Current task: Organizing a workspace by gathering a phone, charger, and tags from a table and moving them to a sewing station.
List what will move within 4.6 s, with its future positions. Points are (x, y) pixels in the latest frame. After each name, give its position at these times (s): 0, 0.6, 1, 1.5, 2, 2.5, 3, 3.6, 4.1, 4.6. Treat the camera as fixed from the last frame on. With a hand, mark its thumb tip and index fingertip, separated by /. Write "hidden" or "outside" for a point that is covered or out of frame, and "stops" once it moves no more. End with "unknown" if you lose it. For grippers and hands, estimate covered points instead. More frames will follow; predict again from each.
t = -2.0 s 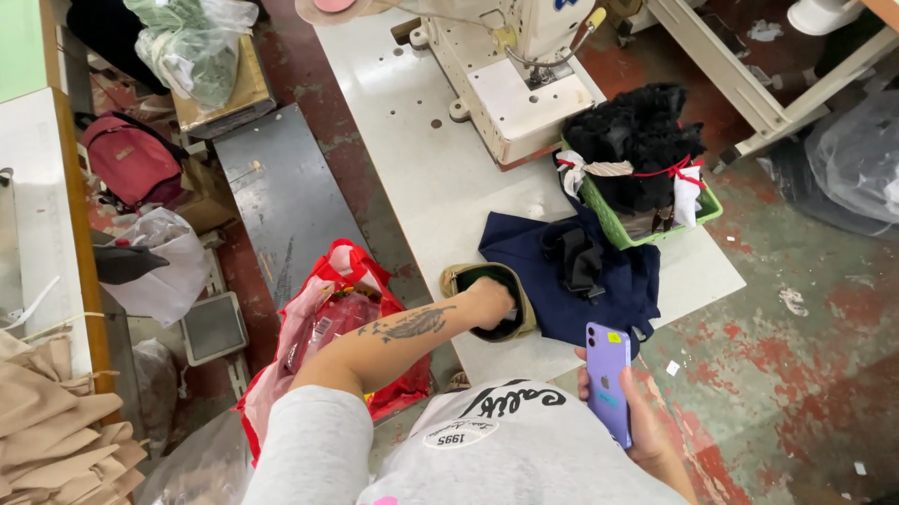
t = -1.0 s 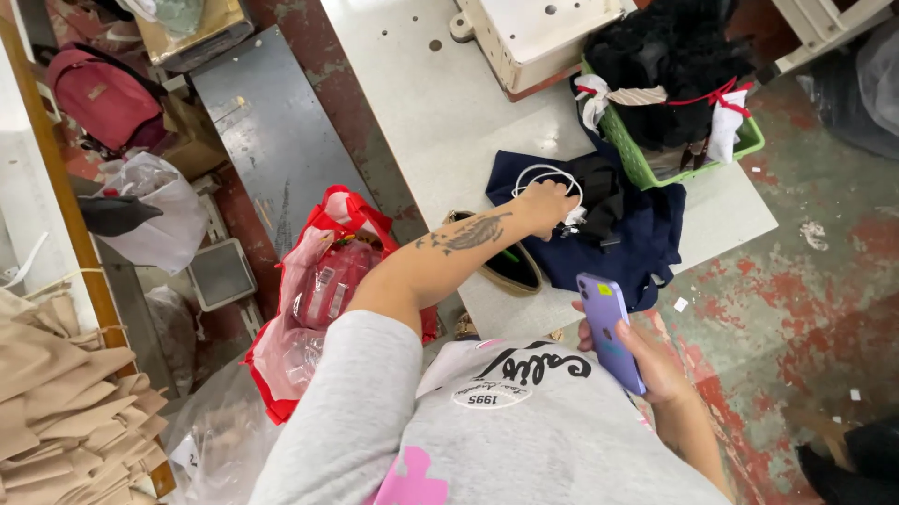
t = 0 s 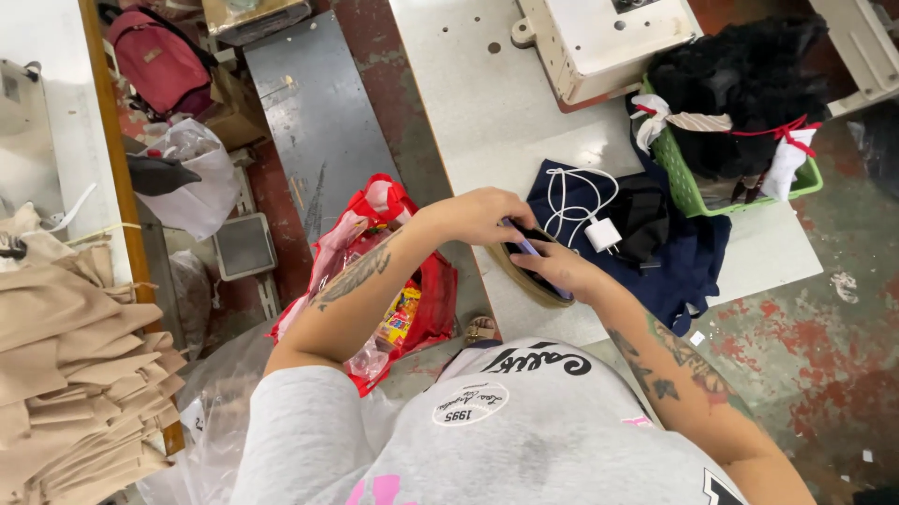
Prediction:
purple smartphone: (538, 258) (524, 264) (535, 272) hidden hidden hidden hidden hidden (553, 286) (553, 286)
bright green tag: (553, 259) (553, 259) (553, 259) (562, 258) (561, 239) (587, 207) (603, 273) (591, 268) stops
left hand: (522, 238)/(527, 230) (513, 252)/(510, 255) (521, 247)/(528, 245) (530, 241)/(532, 246) (528, 226)/(528, 223) (551, 204)/(547, 198) (587, 243)/(599, 226) (525, 275)/(525, 276) (508, 287)/(510, 287) (524, 270)/(510, 273)
right hand: (508, 255)/(515, 242) (515, 266)/(519, 260) (540, 294)/(539, 286) (542, 303)/(543, 288) (547, 313)/(544, 292) (541, 313)/(553, 276) (565, 298)/(559, 272) (554, 311)/(564, 268) stops

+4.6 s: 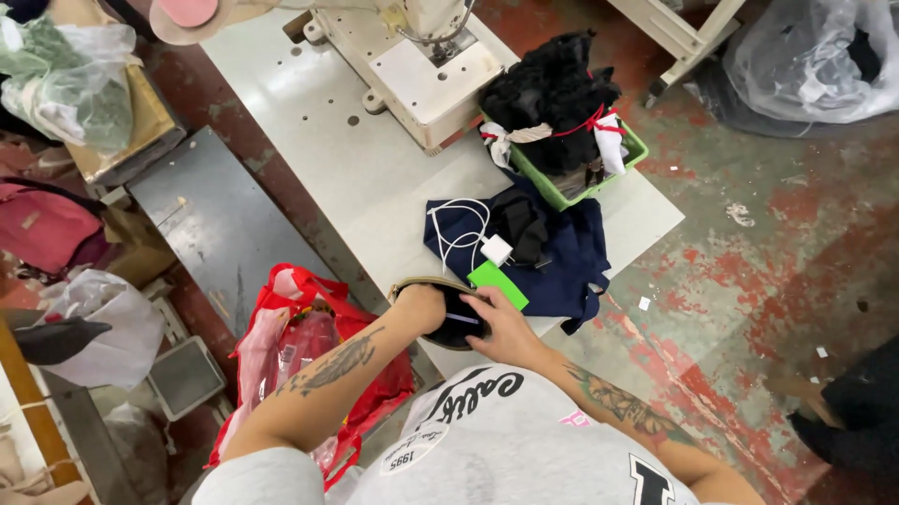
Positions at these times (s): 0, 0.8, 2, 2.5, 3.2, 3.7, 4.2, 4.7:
white charger with cable: (494, 250) (494, 250) (494, 250) (494, 250) (494, 250) (492, 228) (494, 224) (476, 218)
bright green tag: (499, 285) (499, 285) (499, 285) (497, 286) (511, 266) (507, 259) (508, 245) (477, 242)
left hand: (442, 305)/(431, 311) (461, 292)/(458, 290) (448, 304)/(451, 290) (480, 257)/(479, 257) (498, 243)/(496, 227) (513, 272)/(502, 212) (507, 261)/(499, 198) (428, 177)/(438, 169)
right hand: (468, 340)/(461, 296) (468, 338)/(462, 292) (462, 336)/(464, 290) (520, 308)/(527, 299) (545, 270)/(553, 262) (506, 257)/(538, 222) (506, 230)/(534, 226) (533, 234)/(555, 229)

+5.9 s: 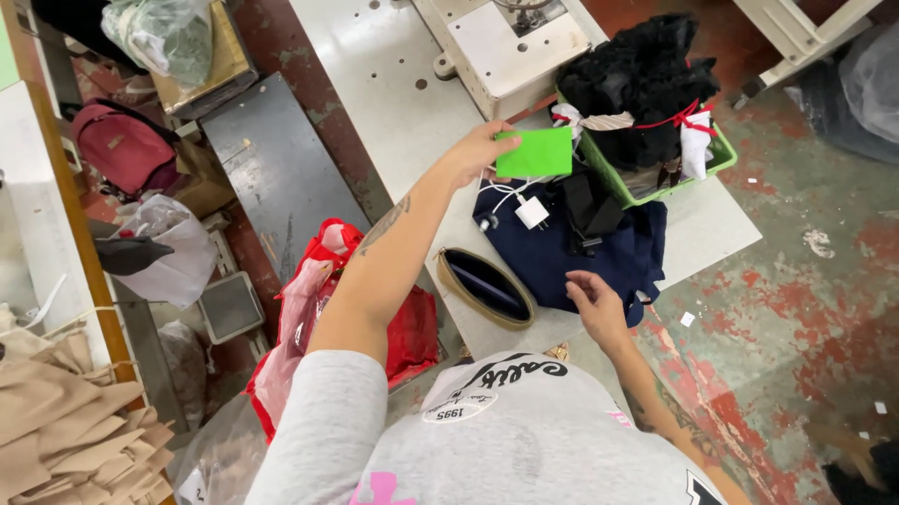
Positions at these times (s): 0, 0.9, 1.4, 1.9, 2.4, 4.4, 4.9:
white charger with cable: (531, 212) (513, 200) (551, 175) (544, 206) (583, 267) (883, 255) (840, 224)
bright green tag: (535, 153) (496, 182) stops
left hand: (521, 139)/(518, 134) (465, 146)/(465, 131) (464, 113)/(460, 88) (462, 112)/(469, 100) (446, 108)/(462, 101) (285, 79)/(269, 81) (393, 213)/(400, 178)
right hand: (568, 284)/(567, 273) (504, 204)/(513, 190) (564, 155)/(530, 161) (550, 222)/(528, 175) (556, 255)/(557, 231) (838, 227)/(831, 229) unknown

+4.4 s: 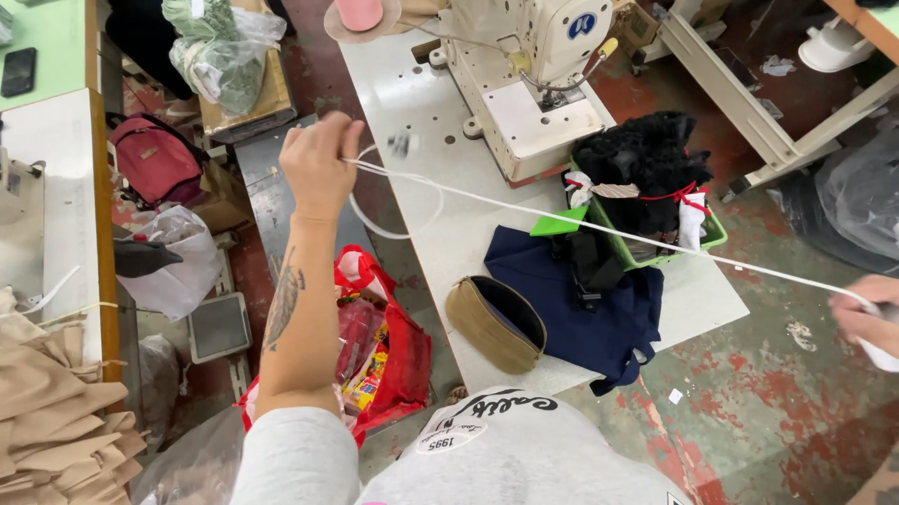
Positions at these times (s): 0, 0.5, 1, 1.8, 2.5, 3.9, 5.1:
white charger with cable: (874, 341) (834, 309) (799, 281) (630, 257) (613, 325) (604, 309) (603, 280)
left hand: (358, 124)/(343, 123) (432, 250)/(441, 221) (484, 240)/(493, 227) (609, 257)/(610, 251) (592, 276)/(613, 263) (571, 262)/(591, 251) (573, 296)/(571, 297)

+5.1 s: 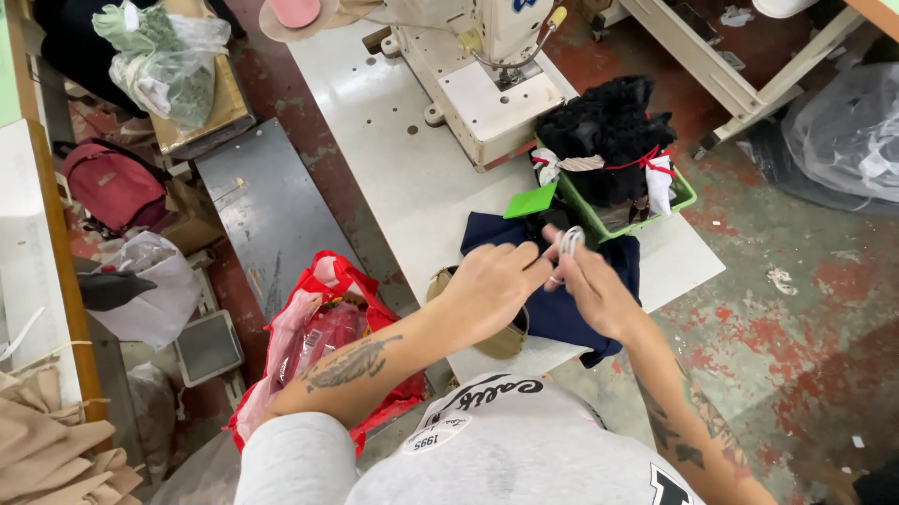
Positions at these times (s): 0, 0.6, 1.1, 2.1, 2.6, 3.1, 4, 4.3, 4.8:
white charger with cable: (566, 251) (580, 274) (572, 258) (554, 285) (574, 265) (576, 265) (560, 289) (555, 280) (556, 293)
left hand: (539, 270)/(537, 271) (534, 266)/(553, 250) (570, 291)/(571, 263) (548, 265)/(553, 247) (553, 275)/(548, 265) (557, 278)/(546, 265) (537, 281)/(548, 287) (533, 276)/(543, 277) (532, 298)/(534, 298)
right hand: (562, 258)/(548, 267) (638, 239)/(616, 243) (592, 250)/(565, 234) (567, 261)/(549, 272) (560, 270)/(560, 270) (562, 268)/(564, 276) (545, 290)/(544, 301) (540, 285)/(545, 304) (538, 294)/(543, 314)

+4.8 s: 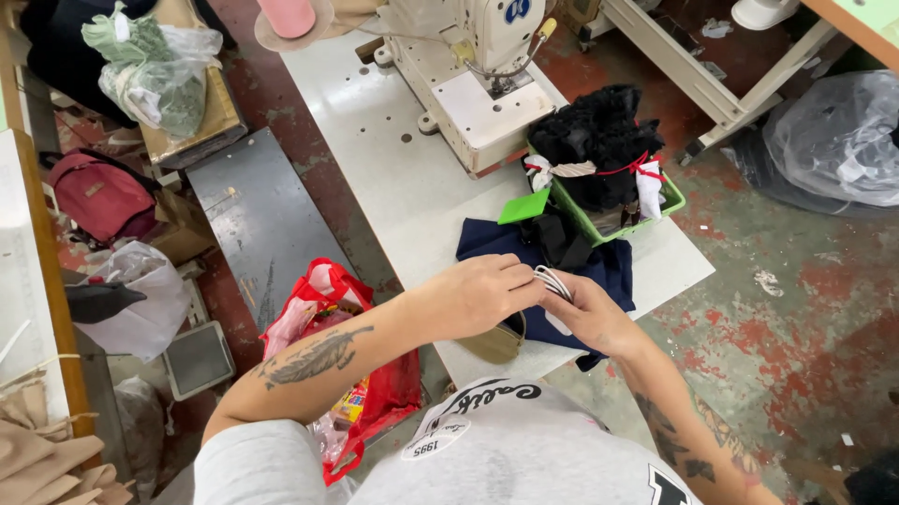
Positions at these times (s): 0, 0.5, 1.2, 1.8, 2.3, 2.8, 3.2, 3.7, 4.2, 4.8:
white charger with cable: (553, 292) (550, 293) (560, 311) (554, 297) (543, 288) (552, 279) (545, 267) (553, 268) (549, 260) (510, 311)
left hand: (530, 297)/(532, 297) (527, 311)/(528, 305) (525, 288)/(530, 281) (521, 287)/(513, 288) (517, 271)/(510, 276) (516, 302)/(523, 301) (518, 272)/(532, 270) (519, 276)/(523, 273) (527, 265)/(537, 245) (527, 292)/(533, 289)
right hand: (535, 294)/(541, 313) (535, 295)/(544, 316) (541, 285)/(546, 311) (531, 281)/(531, 306) (528, 286)/(539, 312) (551, 266)/(549, 293) (538, 277)/(541, 274) (525, 288)/(529, 259) (531, 287)/(539, 279) (520, 316)/(513, 314)

